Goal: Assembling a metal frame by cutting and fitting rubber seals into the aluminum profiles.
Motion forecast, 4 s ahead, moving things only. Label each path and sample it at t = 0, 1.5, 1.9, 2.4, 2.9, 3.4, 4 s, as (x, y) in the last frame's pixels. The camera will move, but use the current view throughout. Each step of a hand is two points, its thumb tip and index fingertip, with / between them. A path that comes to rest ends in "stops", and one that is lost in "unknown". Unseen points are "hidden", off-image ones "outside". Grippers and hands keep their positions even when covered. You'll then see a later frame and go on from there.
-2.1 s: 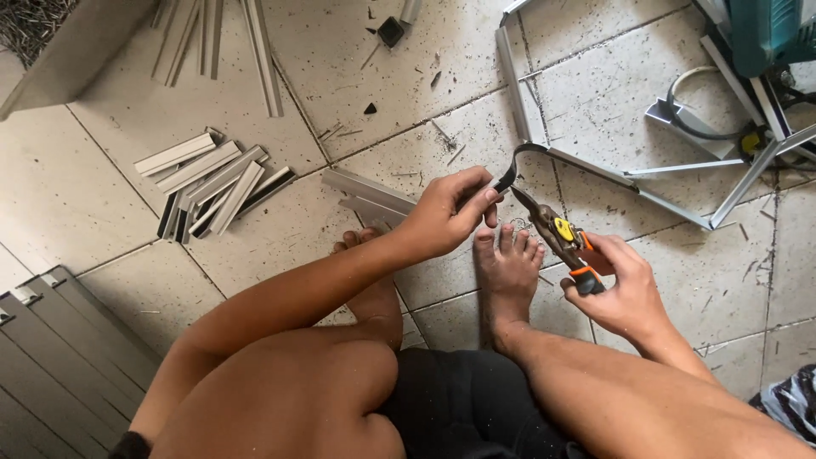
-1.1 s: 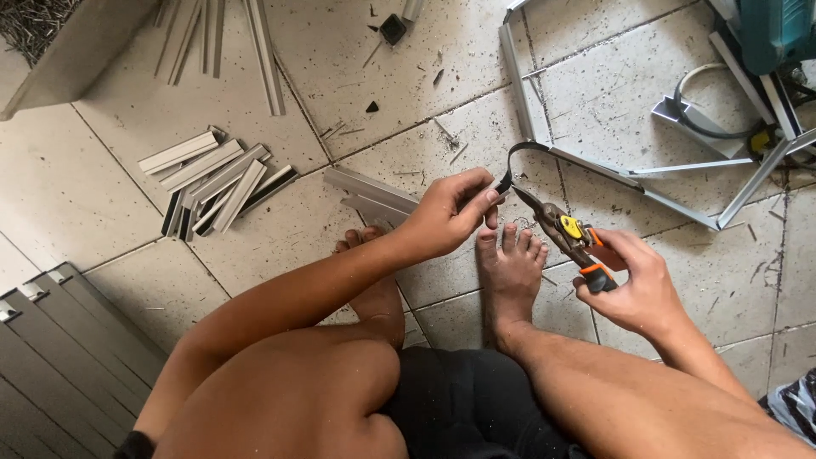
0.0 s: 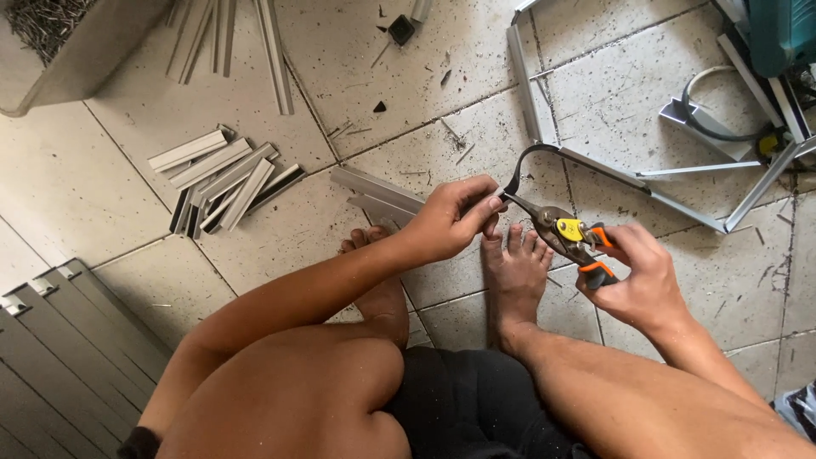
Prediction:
snips with orange and black handles: (569, 237) (595, 266) stops
chain of aluminum profiles on a black rubber seal: (682, 208) (704, 222) (691, 214) (708, 188) (600, 211) (607, 240) (622, 220)
short aluminum profile with rubber insert: (490, 203) (233, 141) (220, 177) stops
short aluminum profile with rubber insert: (602, 170) (578, 181) (536, 177) (512, 241) (512, 243) (481, 279) (427, 286)
left hand: (494, 205)/(494, 215) (226, 146)/(236, 134) (446, 191)/(473, 171) (507, 258)/(494, 273) (518, 252)/(503, 270) (487, 286)/(468, 306) (439, 288)/(427, 310)
right hand: (589, 275)/(594, 235) (623, 228)/(640, 196) (596, 227)/(585, 214) (571, 242)/(568, 243) (585, 234)/(589, 240) (597, 252)/(611, 262) (623, 221)/(634, 234)

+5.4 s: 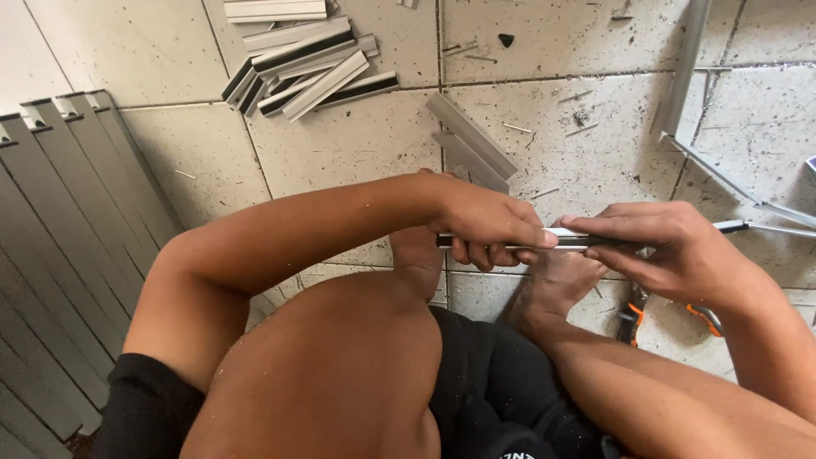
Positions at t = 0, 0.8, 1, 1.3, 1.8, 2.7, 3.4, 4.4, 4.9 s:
snips with orange and black handles: (641, 306) (641, 306) (641, 306) (641, 306) (641, 306) (641, 306) (641, 306) (616, 287) (610, 282)
short aluminum profile with rubber insert: (516, 240) (520, 239) (516, 239) (517, 237) (517, 239) (519, 237) (528, 223) (560, 212) (558, 216)
left hand: (551, 241)/(514, 257) (550, 242)/(516, 259) (550, 242)/(511, 258) (549, 241)/(513, 256) (547, 243)/(509, 256) (550, 239)/(516, 254) (561, 223)/(548, 243) (581, 213)/(575, 224) (580, 215)/(576, 226)
right hand: (599, 260)/(566, 227) (607, 260)/(586, 223) (607, 248)/(598, 241) (597, 245)/(591, 246) (592, 247)/(587, 251) (598, 243)/(583, 239) (687, 261)/(718, 234) (599, 345)/(629, 301) (599, 335)/(624, 298)

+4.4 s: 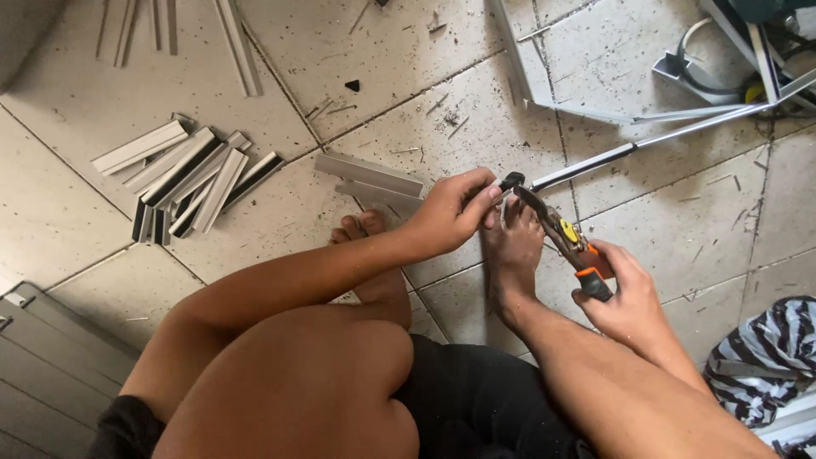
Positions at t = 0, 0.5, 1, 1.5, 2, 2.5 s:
snips with orange and black handles: (567, 240) (559, 239) (560, 238) (560, 234) (621, 259) (591, 267)
short aluminum profile with rubber insert: (478, 200) (478, 205) (475, 201) (477, 204) (267, 119) hidden
left hand: (493, 194)/(492, 206) (492, 197)/(494, 207) (489, 197)/(491, 210) (490, 203)/(487, 216) (284, 114)/(293, 95) (253, 135)/(254, 109)
right hand: (582, 297)/(590, 245) (576, 289)/(583, 245) (586, 274)/(590, 255) (575, 272)/(590, 255) (605, 288)/(637, 261) (595, 207)/(618, 182)

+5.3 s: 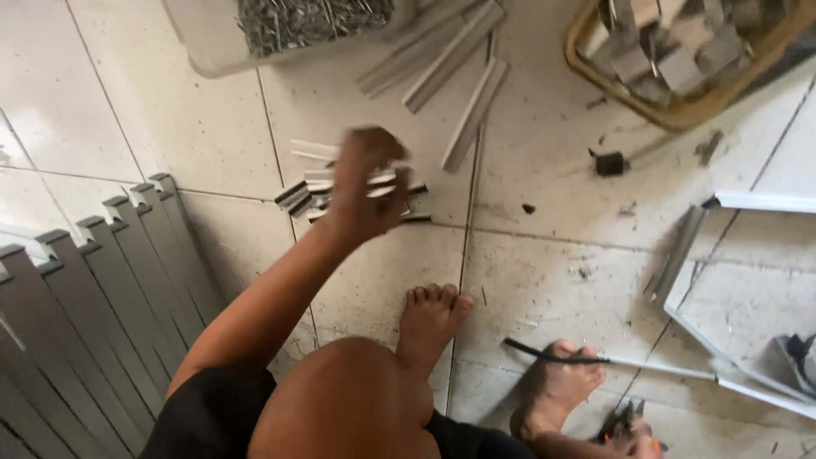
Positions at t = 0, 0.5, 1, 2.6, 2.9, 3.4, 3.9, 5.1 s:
chain of aluminum profiles on a black rubber seal: (708, 375) (774, 389) (789, 415) (743, 291) (751, 305) (771, 325) outside (746, 346)
aluminum profile with black rubber seal: (660, 368) (675, 362) (645, 359) (456, 346) (464, 329) (568, 303) (551, 322) (533, 379)
left hand: (403, 166)/(399, 149) (347, 193)/(352, 131) (588, 367)/(643, 322) (457, 344)/(480, 321) (452, 357)/(477, 339) (607, 330)/(593, 351) (595, 346)/(565, 366) (561, 400)/(515, 414)

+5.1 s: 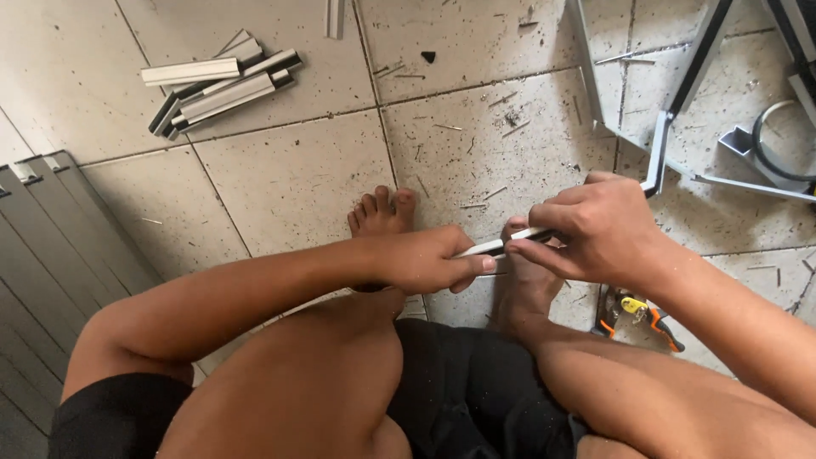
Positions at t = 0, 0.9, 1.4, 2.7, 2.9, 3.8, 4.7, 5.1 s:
chain of aluminum profiles on a black rubber seal: (660, 140) (608, 192) (669, 161) (674, 168) (675, 168) (675, 171) (668, 168) (676, 165)
aluminum profile with black rubber seal: (465, 255) (461, 245) (472, 228) (472, 241) (472, 241) (476, 252) (486, 240) (489, 233)
left hand: (485, 259)/(444, 288) (492, 248)/(459, 272) (475, 248)/(468, 229) (433, 255)/(434, 243) (432, 253)/(436, 242) (426, 261)/(442, 252) (428, 241)/(457, 235) (430, 237)/(462, 229)
right hand: (510, 246)/(545, 242) (577, 208)/(615, 208) (525, 238)/(526, 236) (506, 243)/(517, 246) (502, 248)/(515, 247) (525, 251)/(531, 250) (531, 241)/(542, 242) (537, 238)/(542, 236)

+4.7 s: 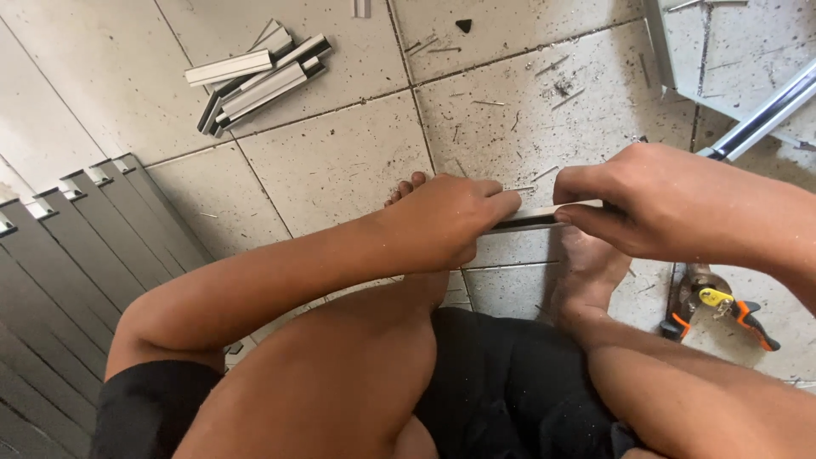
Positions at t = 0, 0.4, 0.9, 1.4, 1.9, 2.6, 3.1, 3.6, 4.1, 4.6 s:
chain of aluminum profiles on a black rubber seal: (752, 128) (762, 123) (788, 117) (810, 87) (722, 56) (627, 54) (646, 60) (658, 60) (672, 56) (682, 55)
aluminum profile with black rubber seal: (523, 222) (526, 213) (521, 219) (546, 197) (525, 186) (480, 155) (473, 157) (475, 162) (481, 162) (485, 162)
left hand: (460, 224)/(491, 216) (463, 219)/(496, 210) (450, 227)/(492, 218) (572, 170)/(552, 223) (537, 168)/(511, 213) (466, 148)/(460, 200) (469, 154)/(462, 205) (470, 160)/(462, 209) (475, 158)/(467, 210) (482, 159)/(467, 212)
right hand: (575, 221)/(588, 223) (582, 218)/(588, 216) (597, 217)/(599, 217) (614, 160)/(624, 162) (723, 1)/(742, 23) (602, 111)/(561, 83) (623, 105)/(590, 79) (629, 109)/(618, 84) (636, 105)/(634, 77) (642, 106)/(645, 74)

